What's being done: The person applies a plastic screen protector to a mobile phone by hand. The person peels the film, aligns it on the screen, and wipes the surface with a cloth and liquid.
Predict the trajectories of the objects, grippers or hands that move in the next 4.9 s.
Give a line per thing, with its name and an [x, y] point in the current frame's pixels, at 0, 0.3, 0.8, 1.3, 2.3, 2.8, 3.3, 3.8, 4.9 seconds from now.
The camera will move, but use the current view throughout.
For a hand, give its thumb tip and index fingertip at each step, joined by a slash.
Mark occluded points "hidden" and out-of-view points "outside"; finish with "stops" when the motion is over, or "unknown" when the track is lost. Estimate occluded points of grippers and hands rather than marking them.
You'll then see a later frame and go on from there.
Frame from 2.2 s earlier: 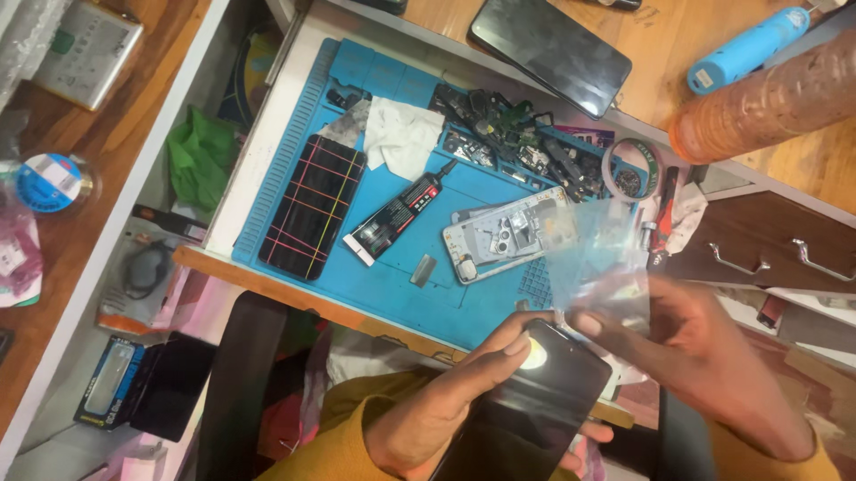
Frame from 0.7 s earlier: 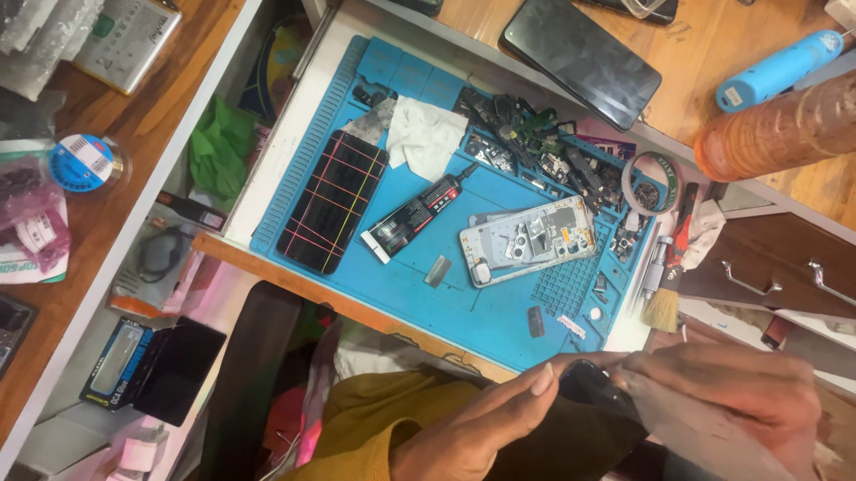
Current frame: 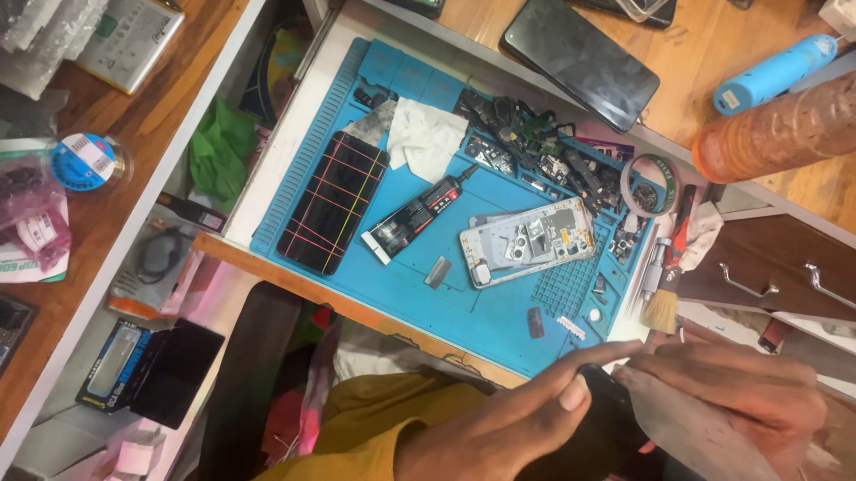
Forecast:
black smartphone: [588, 434] [591, 432] [583, 431] [564, 429] [588, 441] [602, 452] [598, 445] [589, 452] [544, 426]
clear plastic film: [695, 430] [725, 415] [709, 309] [704, 327] [703, 427] [709, 445] [714, 436] [684, 447] [540, 271]
left hand: [571, 434]/[611, 343] [553, 382]/[609, 352] [562, 355]/[627, 379] [589, 329]/[639, 407] [582, 401]/[623, 350] [602, 389]/[628, 371] [596, 366]/[632, 379] [586, 447]/[613, 385] [541, 347]/[544, 331]
right hand: [642, 412]/[635, 377] [646, 411]/[635, 372] [637, 371]/[641, 369] [622, 361]/[623, 370] [629, 381]/[624, 365] [650, 397]/[643, 378] [631, 402]/[624, 376] [642, 423]/[624, 362] [591, 342]/[587, 345]

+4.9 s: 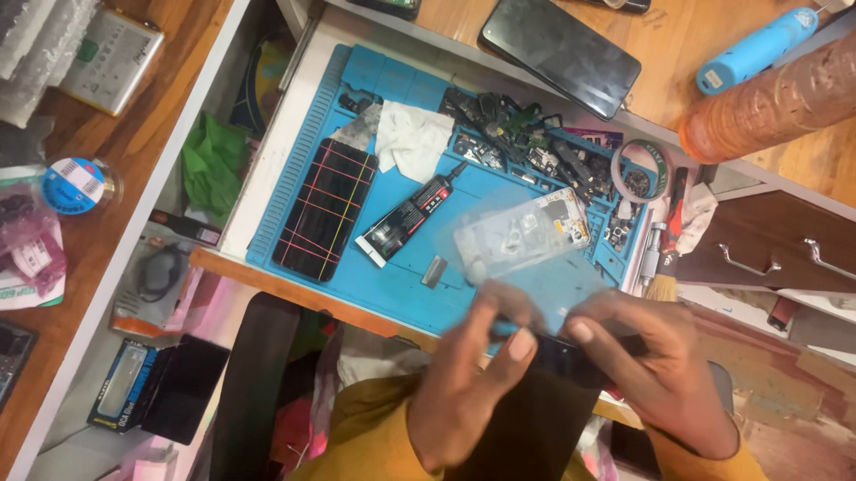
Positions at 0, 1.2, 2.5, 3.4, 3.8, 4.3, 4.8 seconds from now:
black smartphone: [538, 414] [537, 426] [527, 420] [532, 418] [528, 420] [520, 413] [524, 414]
clear plastic film: [524, 261] [535, 326] [486, 293] [475, 325] [461, 336] [461, 313] [498, 292]
left hand: [525, 334]/[530, 320] [529, 331]/[546, 318] [510, 310]/[495, 343] [501, 329]/[496, 338] [486, 335]/[486, 341] [481, 315]/[481, 329] [517, 324]/[508, 326]
right hand: [582, 327]/[578, 331] [553, 359]/[581, 357] [542, 326]/[564, 340] [542, 330]/[543, 339] [532, 326]/[542, 343] [527, 323]/[538, 342] [545, 305]/[544, 331]

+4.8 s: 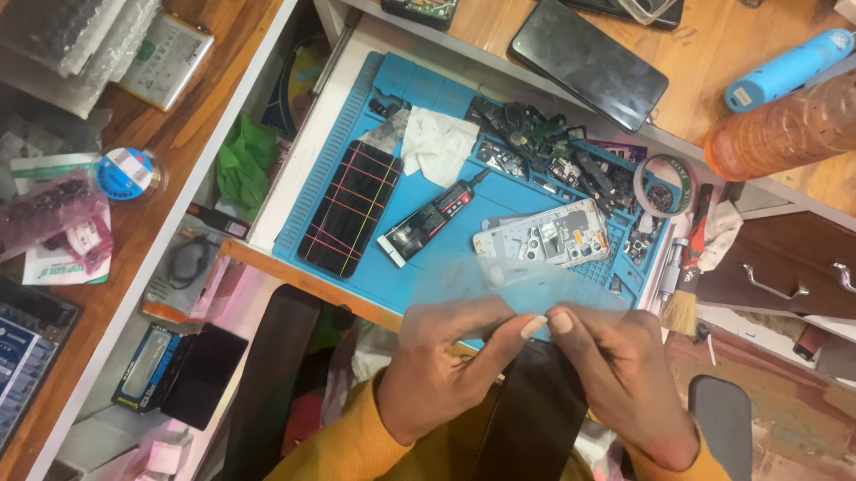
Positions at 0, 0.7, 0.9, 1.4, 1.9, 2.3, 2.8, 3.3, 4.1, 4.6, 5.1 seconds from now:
black smartphone: [535, 414] [536, 416] [539, 416] [539, 410] [540, 411] [536, 406] [536, 408] [533, 406] [530, 414] [531, 416] [565, 422]
clear plastic film: [515, 294] [519, 296] [535, 271] [529, 264] [547, 249] [568, 272] [563, 297] [557, 279] [574, 317] [582, 323] [612, 325]
left hand: [532, 324]/[523, 326] [524, 324]/[520, 320] [549, 324]/[550, 320] [551, 323]/[548, 324] [558, 318]/[545, 331] [533, 301]/[533, 321] [531, 308]/[510, 300] [521, 297]/[507, 304] [536, 303]/[521, 300] [542, 313]/[530, 313] [569, 315]/[535, 334]
right hand: [560, 310]/[558, 336] [567, 324]/[570, 344] [570, 320]/[574, 345] [579, 322]/[592, 339] [578, 303]/[581, 309] [580, 326]/[588, 323] [586, 342]/[590, 339] [601, 360]/[578, 342] [593, 355]/[601, 411] [591, 389]/[619, 443] [642, 358]/[610, 368]

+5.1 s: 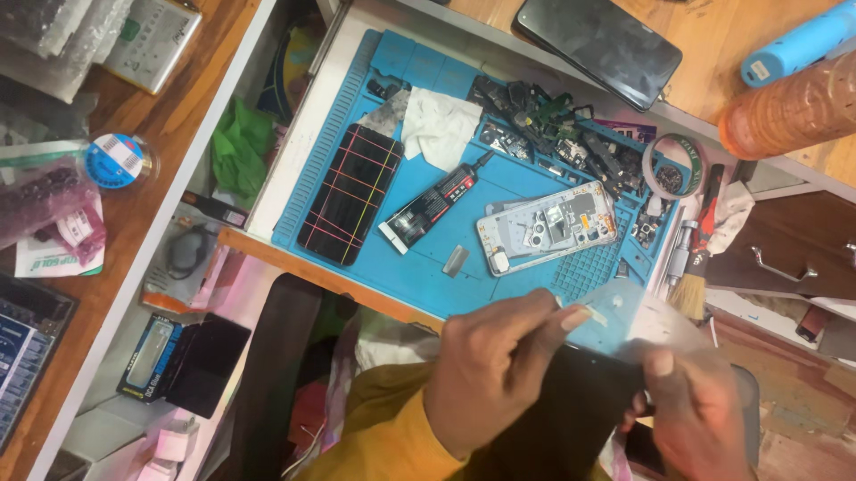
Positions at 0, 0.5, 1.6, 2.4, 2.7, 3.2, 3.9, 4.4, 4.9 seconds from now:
black smartphone: [572, 417] [524, 410] [590, 417] [594, 418] [587, 412] [589, 401] [563, 291] [544, 288] [542, 283]
clear plastic film: [622, 318] [565, 315] [619, 326] [609, 319] [608, 313] [604, 311] [584, 237] [554, 257] [521, 267]
left hand: [577, 310]/[541, 330] [510, 313]/[491, 317] [549, 316]/[552, 339] [591, 327]/[562, 343] [581, 321]/[541, 344] [570, 323]/[547, 347] [550, 229]/[542, 233] [526, 253]/[523, 252] [507, 262]/[506, 262]
right hand: [652, 351]/[619, 359] [576, 366]/[586, 421] [661, 364]/[635, 356] [663, 352]/[630, 374] [649, 352]/[635, 394] [653, 344]/[638, 383] [624, 267]/[603, 271] [596, 269]/[600, 271] [596, 268]/[595, 265]

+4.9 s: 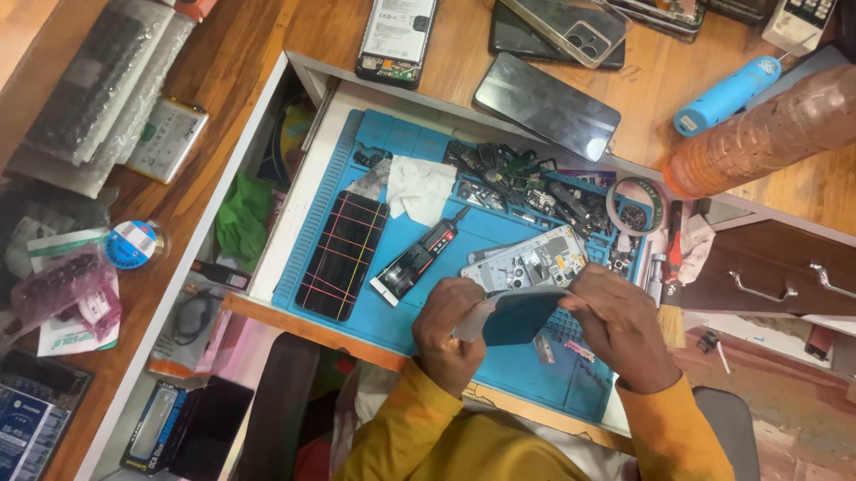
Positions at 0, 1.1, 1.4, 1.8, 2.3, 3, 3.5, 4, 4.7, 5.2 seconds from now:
black smartphone: [519, 318] [528, 324] [532, 330] [532, 336] [532, 339] [531, 324] [532, 331] [530, 331] [517, 290] [521, 306]
clear plastic film: [498, 305] [519, 335] [518, 346] [516, 349] [515, 351] [512, 330] [510, 344] [510, 339] [485, 257] [471, 252]
plastic bottle of orange liquid: [765, 136] [765, 136] [765, 136] [765, 136] [765, 136] [765, 136] [765, 136] [765, 136] [779, 126] [628, 224]
left hand: [484, 302]/[483, 301] [486, 327]/[493, 325] [477, 344]/[486, 339] [481, 353]/[481, 340] [472, 359]/[474, 349] [462, 334]/[468, 328] [459, 354]/[470, 347] [471, 346]/[475, 348] [483, 287]/[497, 262] [458, 262]/[504, 269]
right hand: [565, 299]/[564, 297] [577, 316]/[575, 319] [576, 327]/[579, 324] [578, 334]/[581, 325] [596, 341]/[581, 325] [573, 330]/[574, 330] [583, 337]/[574, 333] [588, 336]/[581, 329] [696, 187]/[835, 125] [589, 226]/[612, 196]

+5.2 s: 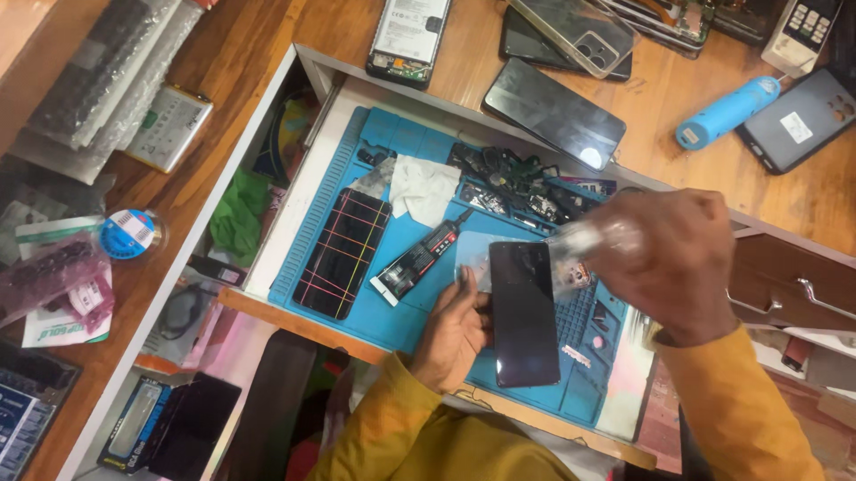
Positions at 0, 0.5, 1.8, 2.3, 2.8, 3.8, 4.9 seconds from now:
black smartphone: [523, 314] [535, 336] [541, 338] [539, 336] [521, 318] [522, 320] [522, 326]
clear plastic film: [475, 258] [486, 259] [494, 252] [495, 251] [493, 252] [500, 270] [489, 302]
plastic bottle of orange liquid: [629, 238] [604, 233] [609, 220] [607, 220] [741, 164] [757, 145] [757, 145]
left hand: [462, 267]/[506, 276] [467, 272]/[511, 283] [473, 271]/[513, 278] [474, 268]/[517, 266] [467, 264]/[501, 265] [498, 282]/[508, 276] [489, 320]/[481, 325]
right hand: [595, 239]/[622, 211] [569, 237]/[558, 224] [579, 219]/[563, 214] [571, 220]/[568, 216] [707, 133]/[746, 102] [559, 304]/[565, 305] [553, 337]/[561, 337]

